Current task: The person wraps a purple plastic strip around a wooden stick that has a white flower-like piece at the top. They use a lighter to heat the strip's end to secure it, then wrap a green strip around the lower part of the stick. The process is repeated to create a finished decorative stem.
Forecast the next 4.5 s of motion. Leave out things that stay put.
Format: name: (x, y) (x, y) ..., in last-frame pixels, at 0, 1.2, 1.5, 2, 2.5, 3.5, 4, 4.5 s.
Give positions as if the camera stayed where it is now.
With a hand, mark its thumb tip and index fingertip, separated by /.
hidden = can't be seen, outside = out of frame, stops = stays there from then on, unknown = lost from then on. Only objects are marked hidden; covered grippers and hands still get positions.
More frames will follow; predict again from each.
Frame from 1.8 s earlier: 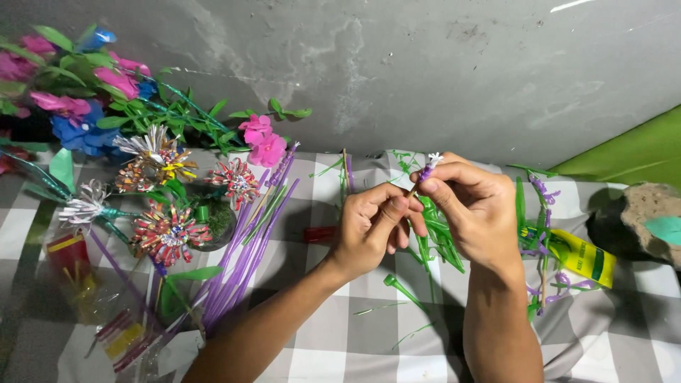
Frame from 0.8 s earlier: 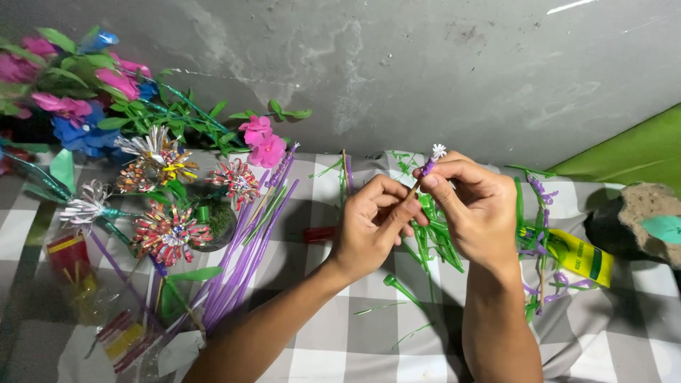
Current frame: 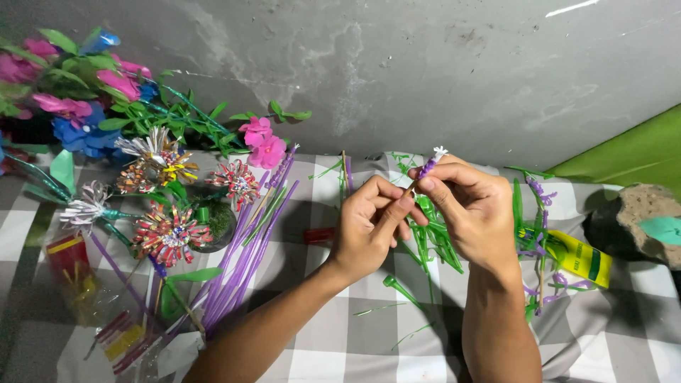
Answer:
left hand: (408, 196)/(406, 203) (420, 205)/(418, 192) (408, 196)/(412, 204) (416, 204)/(416, 197) (406, 194)/(409, 203) (411, 201)/(418, 200) (403, 193)/(416, 207) (405, 193)/(407, 200)

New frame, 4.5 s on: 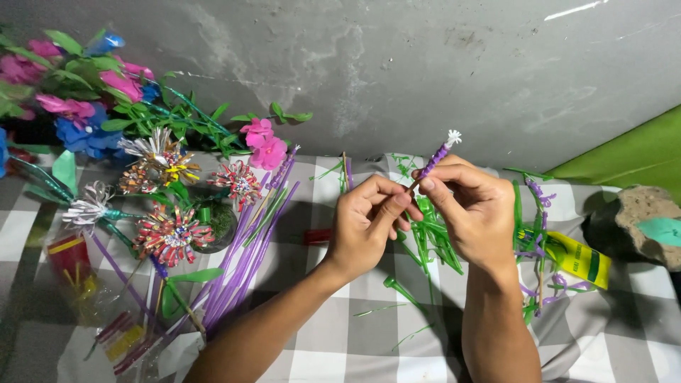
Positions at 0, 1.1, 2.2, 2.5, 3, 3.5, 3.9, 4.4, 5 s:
left hand: (405, 193)/(408, 201) (406, 193)/(419, 206) (407, 192)/(413, 200) (409, 192)/(421, 206) (406, 192)/(412, 199) (409, 193)/(407, 194) (405, 191)/(412, 203) (401, 190)/(407, 197) (406, 191)/(404, 193)

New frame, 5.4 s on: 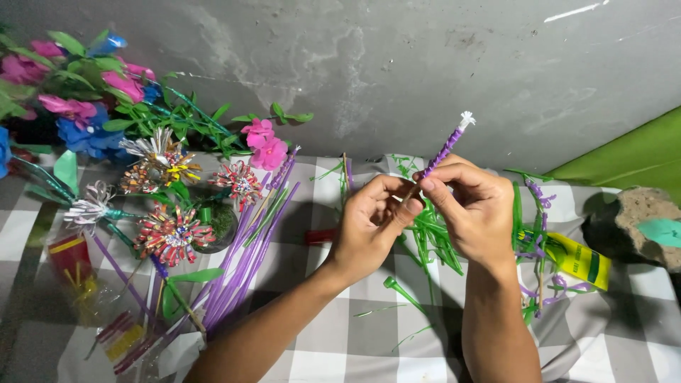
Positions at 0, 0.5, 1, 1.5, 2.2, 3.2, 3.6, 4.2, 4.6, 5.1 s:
left hand: (417, 201)/(415, 194) (403, 194)/(413, 206) (401, 193)/(405, 201) (411, 194)/(409, 193) (423, 204)/(412, 183) (408, 195)/(407, 200) stops

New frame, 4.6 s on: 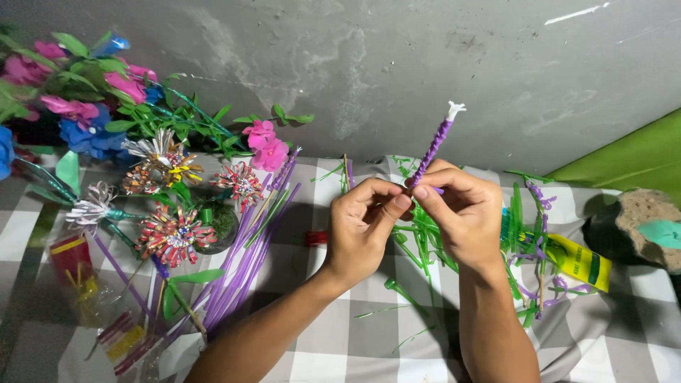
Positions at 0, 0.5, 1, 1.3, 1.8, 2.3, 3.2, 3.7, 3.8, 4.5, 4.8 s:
wooden stick with white flower tip: (428, 159) (426, 158) (431, 158) (431, 158) (431, 155) (433, 155) (417, 162) (416, 168) (412, 168) (385, 149) (402, 154)
curled purple plastic strip: (431, 153) (428, 154) (433, 153) (435, 153) (435, 148) (434, 153) (424, 149) (423, 155) (419, 152) (394, 127) (409, 142)
left hand: (409, 196)/(408, 196) (411, 197)/(405, 195) (411, 197)/(417, 201) (413, 196)/(411, 192) (415, 200)/(409, 182) (407, 197)/(413, 203) (402, 185)/(406, 180) (407, 194)/(406, 188) (403, 191)/(402, 186) (380, 173)/(378, 165) (388, 185)/(390, 176)
right hand: (414, 187)/(412, 187) (414, 187)/(413, 188) (412, 189)/(412, 192) (415, 188)/(415, 191) (418, 184)/(419, 187) (416, 188)/(417, 190) (404, 185)/(405, 185) (402, 193)/(406, 188) (403, 189)/(407, 184) (463, 170)/(461, 166) (383, 197)/(399, 183)

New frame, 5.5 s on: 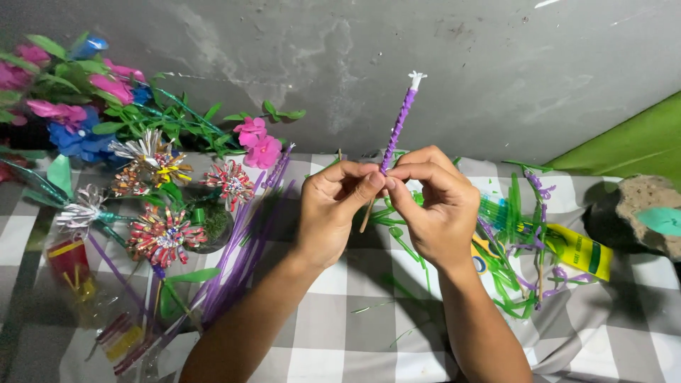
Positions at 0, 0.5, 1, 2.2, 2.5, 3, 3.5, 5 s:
wooden stick with white flower tip: (389, 151) (374, 153) (341, 137) (366, 153) (372, 158) (383, 162) (395, 171) (408, 175)
curled purple plastic strip: (398, 130) (377, 142) (339, 124) (366, 147) (373, 153) (385, 160) (398, 169) (410, 172)
small translucent glue stick piece: (344, 255) (344, 255) (344, 255) (390, 187) (379, 185) (380, 190) (387, 192) (399, 195)
left hand: (378, 174)/(379, 170) (370, 173)/(370, 168) (345, 160)/(348, 161) (363, 174)/(364, 172) (366, 176)/(365, 176) (369, 177)/(369, 179) (377, 183)/(379, 185) (386, 191)/(390, 193)
right hand: (384, 175)/(388, 174) (419, 173)/(428, 166) (421, 255)/(419, 252) (392, 193)/(407, 186) (379, 190)/(394, 186) (384, 193)/(393, 192) (401, 192)/(401, 193) (411, 193)/(413, 188)

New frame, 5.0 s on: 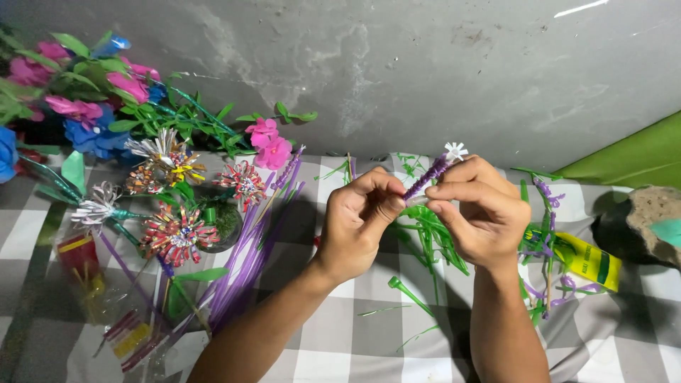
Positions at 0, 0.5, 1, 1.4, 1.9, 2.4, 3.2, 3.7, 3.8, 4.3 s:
wooden stick with white flower tip: (425, 180) (418, 168) (417, 167) (417, 166) (417, 168) (396, 168) (409, 168) (405, 163) stops
curled purple plastic strip: (427, 178) (419, 167) (419, 165) (419, 165) (419, 166) (398, 163) (414, 164) (407, 162) stops
red lighter: (317, 242) (317, 242) hidden hidden hidden hidden hidden hidden hidden (370, 209)
small translucent glue stick piece: (418, 200) (413, 197) (411, 198) (410, 200) (418, 195) (438, 164) (421, 170) hidden hidden hidden
left hand: (403, 196)/(406, 197) (396, 189)/(399, 190) (396, 188)/(399, 190) (396, 189)/(399, 189) (395, 189)/(398, 191) (389, 184)/(393, 188) (394, 183)/(400, 183) (377, 176)/(382, 175) (378, 177)/(385, 177) (373, 175)/(378, 177)
right hand: (427, 198)/(429, 193) (418, 197)/(424, 204) (413, 199)/(419, 215) (416, 197)/(413, 223) (424, 194)/(421, 220) (438, 176)/(447, 172) (422, 179)/(402, 178) (346, 235)/(336, 209) (346, 234)/(337, 210) (370, 221)/(369, 213)

